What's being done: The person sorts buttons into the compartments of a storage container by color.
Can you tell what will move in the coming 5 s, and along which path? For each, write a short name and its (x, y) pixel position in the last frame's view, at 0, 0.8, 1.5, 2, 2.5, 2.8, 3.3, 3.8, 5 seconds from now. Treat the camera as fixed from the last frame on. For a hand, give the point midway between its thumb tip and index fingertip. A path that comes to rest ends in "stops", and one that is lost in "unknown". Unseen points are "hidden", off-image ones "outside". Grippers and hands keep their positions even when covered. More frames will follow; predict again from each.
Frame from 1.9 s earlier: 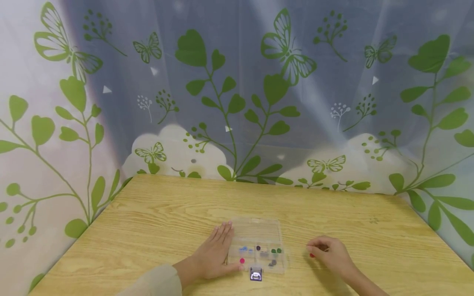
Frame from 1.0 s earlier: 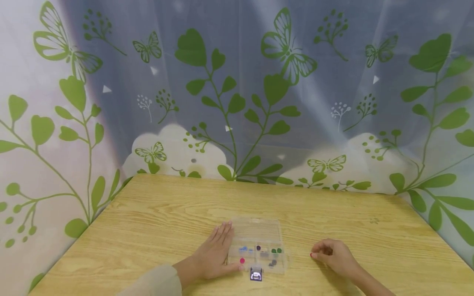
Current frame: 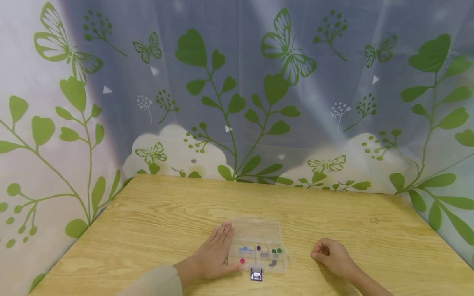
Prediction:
pink button: (312, 253) (311, 251) (306, 248) (301, 248) (294, 246) (289, 246) (282, 246) (276, 244) (255, 245)
right hand: (308, 249) (308, 247) (305, 244) (301, 243) (293, 242) (288, 242) (282, 240) (277, 241) (256, 240)

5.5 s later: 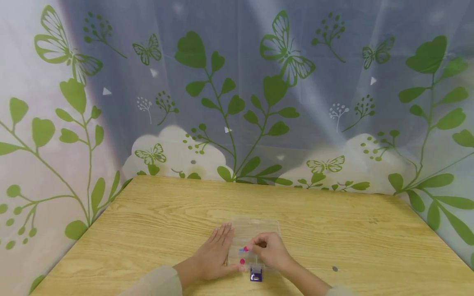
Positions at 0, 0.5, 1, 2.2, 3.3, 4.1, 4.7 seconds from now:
pink button: (245, 248) (241, 252) (238, 259) stops
right hand: (247, 242) (241, 247) (240, 252) (250, 243) (271, 245) (288, 251) (298, 255)

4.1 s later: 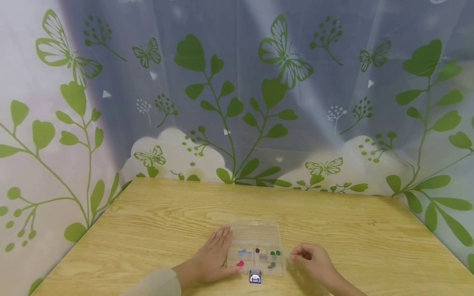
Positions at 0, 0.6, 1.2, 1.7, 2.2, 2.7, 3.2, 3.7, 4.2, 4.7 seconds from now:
right hand: (287, 252) (297, 256) (310, 257) (318, 259) (325, 259) (328, 261) stops

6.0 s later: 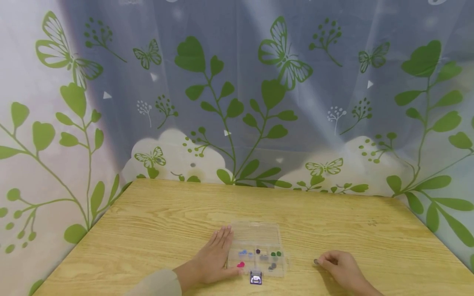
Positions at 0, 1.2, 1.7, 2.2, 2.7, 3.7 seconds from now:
gray button: (316, 261) (296, 256) (288, 255) (280, 253) (272, 254) hidden
right hand: (314, 256) (296, 252) (289, 251) (280, 249) (274, 250) unknown

